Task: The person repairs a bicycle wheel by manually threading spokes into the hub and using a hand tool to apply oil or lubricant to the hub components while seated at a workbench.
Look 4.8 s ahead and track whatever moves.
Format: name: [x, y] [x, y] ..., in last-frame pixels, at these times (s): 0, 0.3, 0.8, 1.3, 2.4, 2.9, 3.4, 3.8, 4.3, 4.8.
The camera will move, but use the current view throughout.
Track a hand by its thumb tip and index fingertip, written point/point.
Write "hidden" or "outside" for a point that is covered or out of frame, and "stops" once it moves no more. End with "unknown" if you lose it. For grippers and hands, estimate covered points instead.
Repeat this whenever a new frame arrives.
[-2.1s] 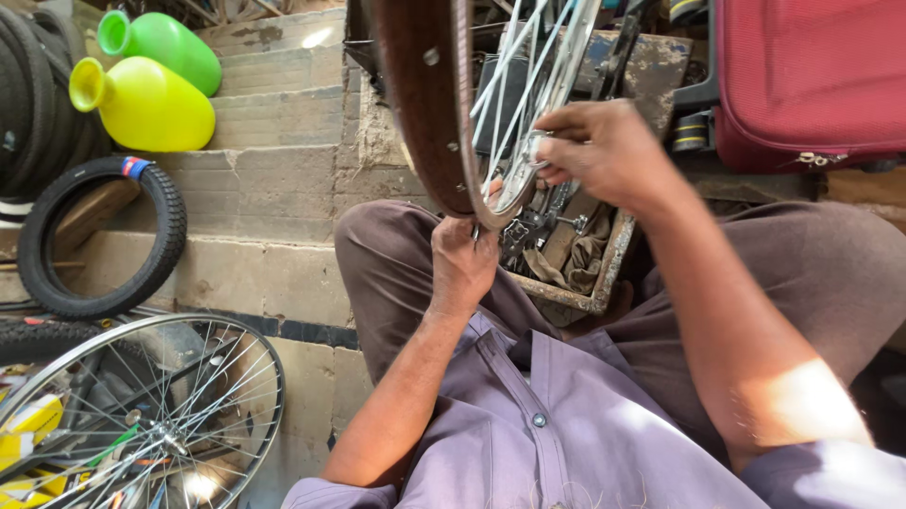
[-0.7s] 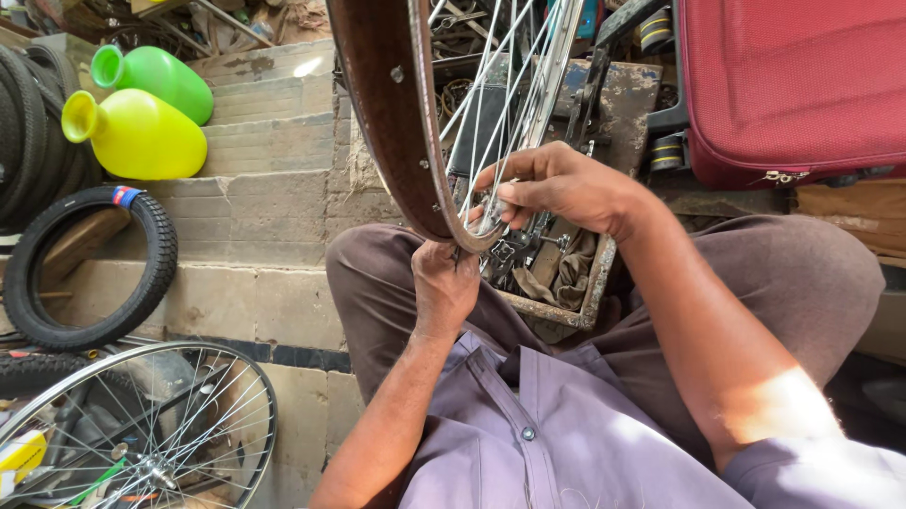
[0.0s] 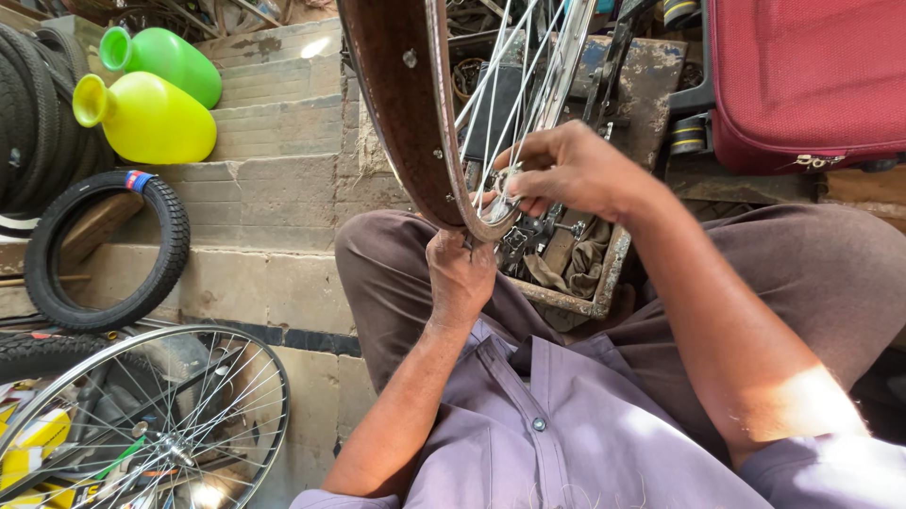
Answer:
rusty spoked bicycle wheel: [460, 106] [464, 107] [451, 84] [437, 68] [430, 68] [432, 70] [433, 82] [439, 88] [444, 90] [438, 106]
round metal spoke wrench: [510, 184] [540, 149] [548, 132] [563, 128] [569, 125] [527, 166] [518, 184] [516, 188] [544, 159] [512, 193]
left hand: [493, 225]/[489, 200] [501, 220]/[502, 199] [516, 192]/[500, 186] [510, 188]/[498, 185] [508, 172]/[493, 186] [494, 217]/[501, 205] [494, 223]/[495, 194] [500, 222]/[498, 196] [505, 228]/[496, 207] [507, 227]/[489, 200]
right hand: [512, 177]/[506, 163] [545, 150]/[540, 127] [551, 126]/[549, 109] [565, 123]/[561, 107] [573, 121]/[570, 101] [538, 170]/[527, 147] [520, 172]/[505, 174] [521, 191]/[502, 165] [556, 152]/[538, 131] [519, 172]/[501, 181]

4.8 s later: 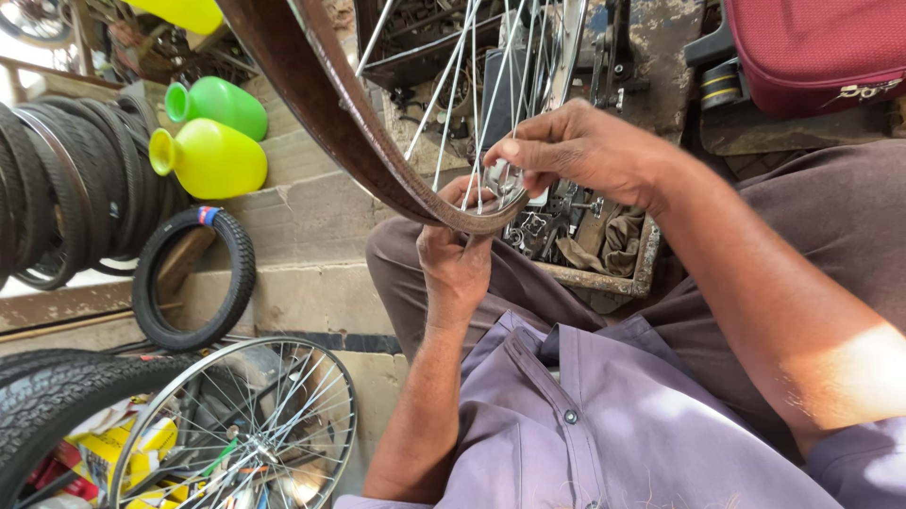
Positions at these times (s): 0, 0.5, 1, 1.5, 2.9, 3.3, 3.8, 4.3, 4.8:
rusty spoked bicycle wheel: [418, 102] [414, 119] [434, 128] [427, 130] [425, 123] [424, 99] [421, 91] [423, 85] [424, 79]
round metal spoke wrench: [503, 177] [504, 182] [509, 186] [543, 140] [516, 170] [504, 174] stops
right hand: [504, 155]/[492, 167] [484, 152]/[487, 144] [501, 190]/[493, 179] [544, 136]/[532, 122] [524, 176]/[513, 157] [502, 178]/[500, 162] [528, 188]/[510, 173] [508, 182]/[492, 163] [522, 183]/[517, 160]

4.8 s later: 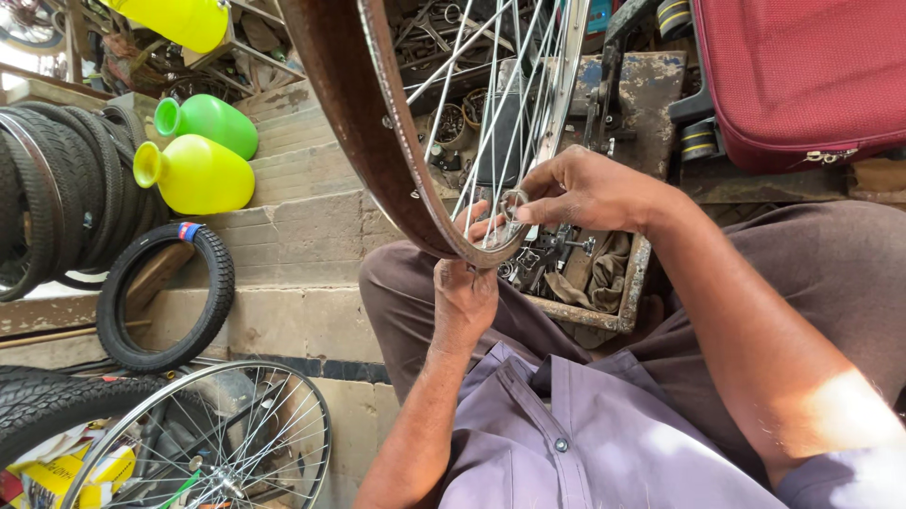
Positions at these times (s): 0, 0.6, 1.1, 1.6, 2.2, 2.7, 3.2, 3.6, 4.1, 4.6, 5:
rusty spoked bicycle wheel: [439, 117] [433, 121] [441, 142] [443, 141] [429, 137] [423, 98] [426, 89] [432, 119] [437, 136] [433, 140] [429, 142]
round metal spoke wrench: [512, 205] [506, 217] [540, 197] [520, 201] [507, 208] [507, 205] [521, 200] [512, 203] [555, 169] [505, 205] [530, 180]
right hand: [525, 217]/[520, 196] [505, 213]/[508, 204] [531, 202]/[514, 169] [518, 200]/[517, 186] [517, 218]/[498, 210] [508, 214]/[500, 188] [523, 212]/[532, 192] [516, 208]/[523, 198] [556, 163]/[552, 145] [510, 201]/[497, 184] [532, 177]/[530, 161]

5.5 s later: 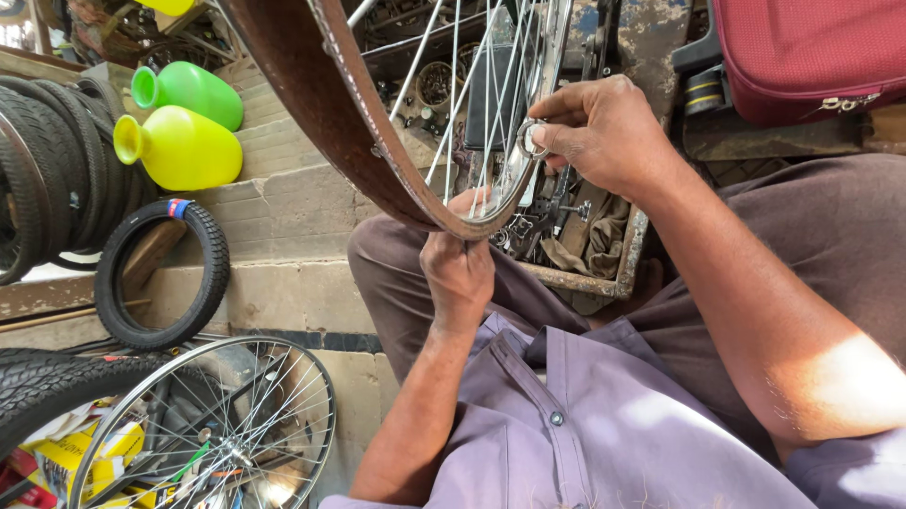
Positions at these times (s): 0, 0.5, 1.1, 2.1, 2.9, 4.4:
rusty spoked bicycle wheel: [411, 105] [404, 104] [403, 106] [408, 100] [411, 98] [395, 77]
round metal spoke wrench: [534, 139] [538, 142] [539, 139] [513, 167] [501, 175] [491, 193]
left hand: [485, 217]/[480, 195] [481, 215]/[484, 197] [501, 206]/[498, 182] [502, 210]/[501, 186] [491, 212]/[483, 198] [486, 218]/[478, 202]
right hand: [537, 136]/[535, 117] [539, 139]/[533, 121] [539, 133]/[537, 116] [506, 167]/[492, 158] [496, 156]/[481, 142] [497, 185]/[467, 156]

